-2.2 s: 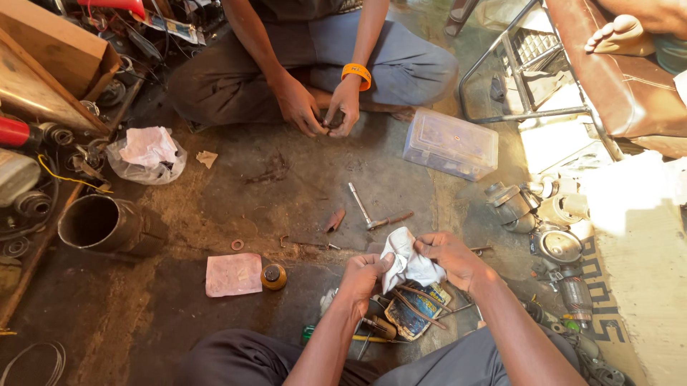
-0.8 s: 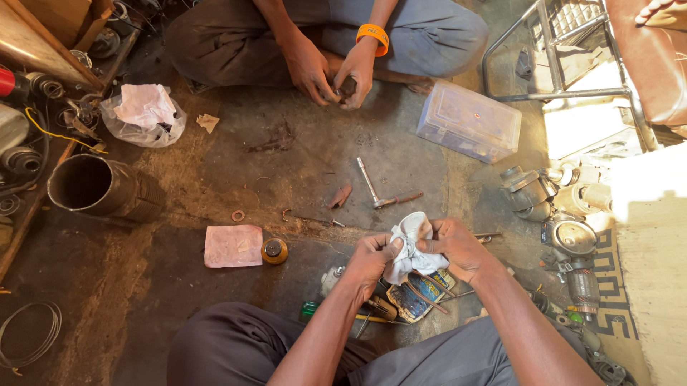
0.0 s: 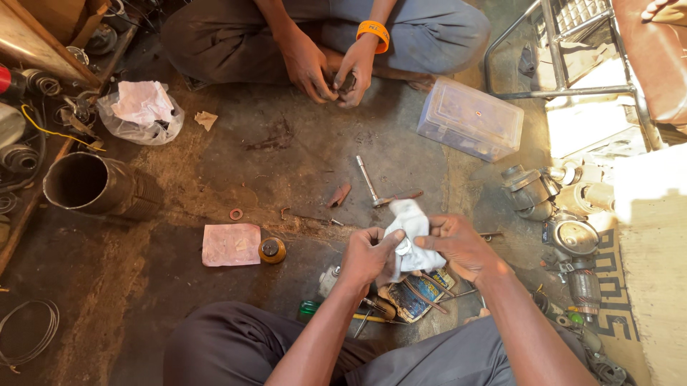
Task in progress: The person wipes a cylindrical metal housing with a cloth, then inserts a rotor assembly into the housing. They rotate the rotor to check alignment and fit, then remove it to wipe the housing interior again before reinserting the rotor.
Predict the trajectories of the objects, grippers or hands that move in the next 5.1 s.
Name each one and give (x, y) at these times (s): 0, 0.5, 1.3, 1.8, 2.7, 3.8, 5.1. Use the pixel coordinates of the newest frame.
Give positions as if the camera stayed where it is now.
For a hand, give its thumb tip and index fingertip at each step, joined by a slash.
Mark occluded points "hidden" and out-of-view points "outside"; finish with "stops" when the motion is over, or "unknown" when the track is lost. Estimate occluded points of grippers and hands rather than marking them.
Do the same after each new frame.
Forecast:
white stained cloth: (410, 240) (408, 241) (401, 241) (407, 247) (402, 244) (393, 229) (395, 231)
left hand: (400, 233)/(394, 250) (394, 228)/(389, 244) (381, 218)/(396, 234) (392, 235)/(397, 245) (386, 233)/(393, 239) stops
right hand: (418, 242)/(409, 226) (430, 224)/(415, 228) (416, 241)/(408, 224) (417, 238)/(406, 235) (411, 252)/(402, 226) (408, 233)/(404, 221) (411, 235)/(403, 222)

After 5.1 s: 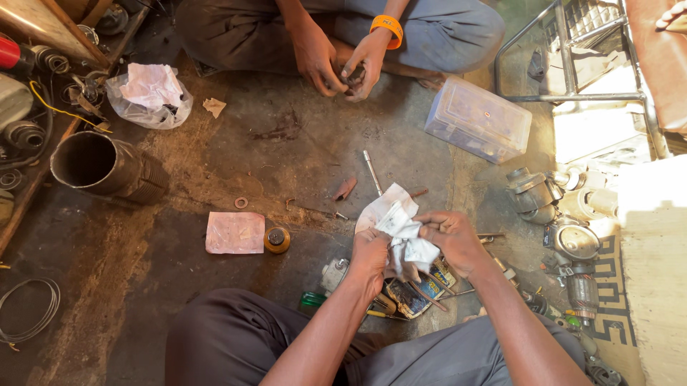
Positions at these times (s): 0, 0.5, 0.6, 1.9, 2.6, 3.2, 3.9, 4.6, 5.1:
left hand: (390, 231)/(399, 235) (386, 217)/(400, 220) (395, 223)/(403, 223) (392, 216)/(401, 225) (399, 230)/(399, 228) (400, 228)/(399, 225) (400, 227)/(397, 221) (397, 238)/(403, 229) (387, 226)/(387, 232)
right hand: (416, 233)/(408, 220) (419, 228)/(416, 214) (419, 228)/(419, 213) (417, 230)/(414, 219) (428, 225)/(419, 213) (419, 235)/(411, 228) (411, 243)/(409, 232) (414, 225)/(415, 222) (421, 218)/(413, 226)

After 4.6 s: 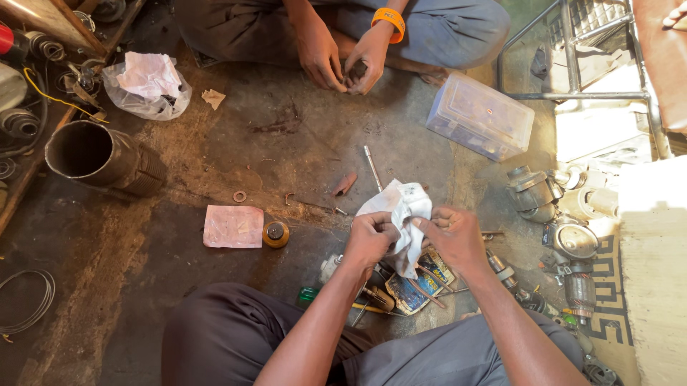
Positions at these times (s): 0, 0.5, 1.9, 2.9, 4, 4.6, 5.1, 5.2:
left hand: (398, 234)/(404, 225) (388, 221)/(388, 228) (397, 232)/(400, 230) (398, 223)/(407, 233) (402, 227)/(405, 234) (412, 226)/(412, 231) (405, 228)/(405, 238) (405, 228)/(406, 242)
right hand: (416, 222)/(416, 219) (423, 215)/(414, 223) (420, 234)/(412, 225) (431, 224)/(425, 211) (439, 228)/(432, 217) (430, 233)/(425, 206) (439, 215)/(442, 201) (443, 216)/(437, 203)

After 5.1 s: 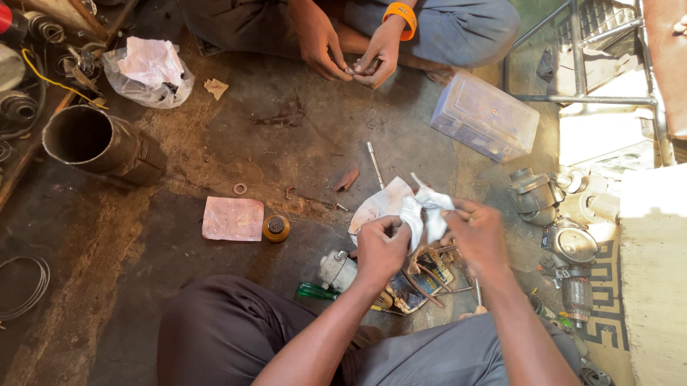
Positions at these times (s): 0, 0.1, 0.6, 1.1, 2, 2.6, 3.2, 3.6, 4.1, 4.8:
white stained cloth: (408, 212) (408, 212) (406, 220) (405, 218) (409, 225) (408, 224) (407, 223) (400, 223) (399, 221) (399, 229)
round metal end cap: hidden hidden hidden hidden (427, 233) (425, 228) (422, 228) (426, 231) (442, 221) (462, 206)
left hand: (408, 225)/(407, 235) (408, 225)/(409, 239) (419, 232)/(414, 248) (415, 232)/(410, 248) (414, 228)/(420, 237) (415, 231)/(421, 237) (408, 226)/(409, 242) (407, 227)/(410, 234) (409, 232)/(415, 226) (336, 300)/(361, 251)
right hand: (443, 214)/(445, 200) (446, 214)/(440, 202) (437, 231)/(431, 222) (437, 234)/(437, 219) (441, 234)/(441, 224) (437, 231)/(439, 221) (453, 220)/(459, 194) (428, 244)/(427, 207) (447, 236)/(450, 197) (455, 217)/(473, 174)

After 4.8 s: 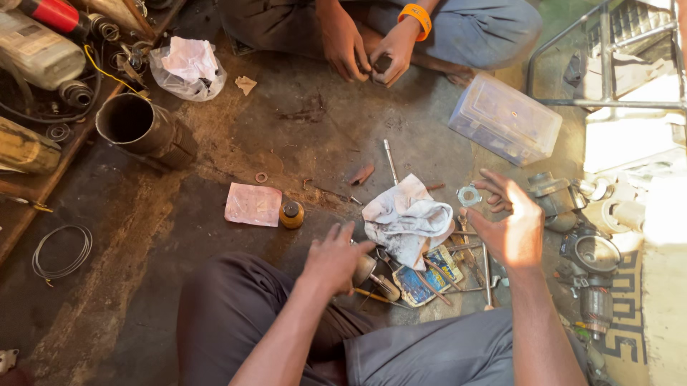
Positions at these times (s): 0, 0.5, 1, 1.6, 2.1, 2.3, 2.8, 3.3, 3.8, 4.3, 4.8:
white stained cloth: (408, 220) (408, 220) (408, 220) (408, 220) (408, 220) (408, 220) (400, 218) (469, 194) (527, 192) (498, 197) (498, 197)
cylindrical metal housing with rotor: (361, 265) (363, 263) (376, 245) (346, 219) (350, 222) (339, 215) (307, 206) (283, 202) (296, 208) (307, 213) (303, 210)
round metal end cap: (468, 195) (477, 202) (474, 203) hidden hidden hidden hidden hidden (407, 216) (408, 217) (343, 232)
left hand: (347, 287)/(373, 243) (350, 276)/(374, 249) (378, 271)/(379, 224) (354, 245)/(355, 211) (364, 249)/(356, 206) (355, 241)/(346, 202) (326, 230)/(310, 185) (308, 224)/(294, 187) (319, 230)/(304, 188) (327, 239)/(311, 190) (322, 235)/(307, 188)
right hand: (465, 211)/(484, 169) (467, 213)/(478, 180) (466, 215)/(477, 182) (382, 269)/(381, 249) (379, 250)/(378, 226) (394, 247)/(392, 232) (443, 235)/(438, 216) (526, 214)/(533, 202) (546, 239)/(560, 221) (432, 236)/(418, 210) (366, 254)/(365, 222)

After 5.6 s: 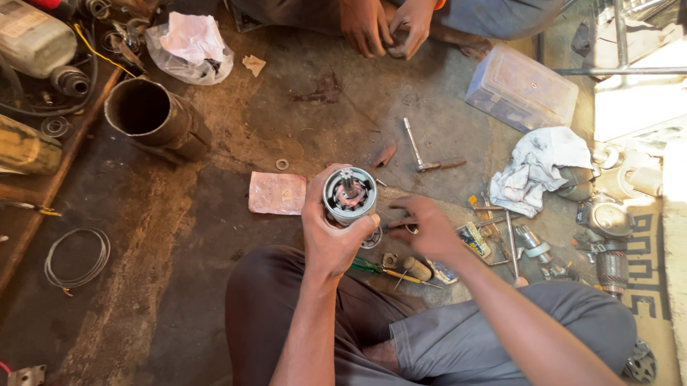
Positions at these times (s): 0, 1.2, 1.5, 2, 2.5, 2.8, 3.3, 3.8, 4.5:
cylindrical metal housing with rotor: (350, 194) (358, 199) (359, 199) (359, 198) (361, 198) (362, 198) (303, 198) (259, 194) (286, 190)
small flat washer: (281, 164) (281, 164) (281, 164) (281, 164) (281, 164) (281, 164) (281, 164) (295, 152) hidden
small dark metal pinion: (390, 261) hidden hidden hidden hidden hidden hidden hidden (346, 141)
left hand: (372, 219)/(349, 172) (378, 224)/(357, 176) (379, 224)/(358, 177) (379, 221)/(357, 176) (380, 220)/(360, 174) (382, 220)/(360, 175) (327, 217)/(297, 170) (287, 204)/(250, 170) (306, 203)/(284, 164)
right hand: (395, 237)/(393, 206) (400, 268)/(394, 260) (393, 253)/(390, 248) (380, 244)/(375, 234) (372, 242)/(368, 214) (376, 240)/(371, 220) (375, 189)/(373, 174) (305, 163)/(295, 150) (367, 147)/(351, 143)

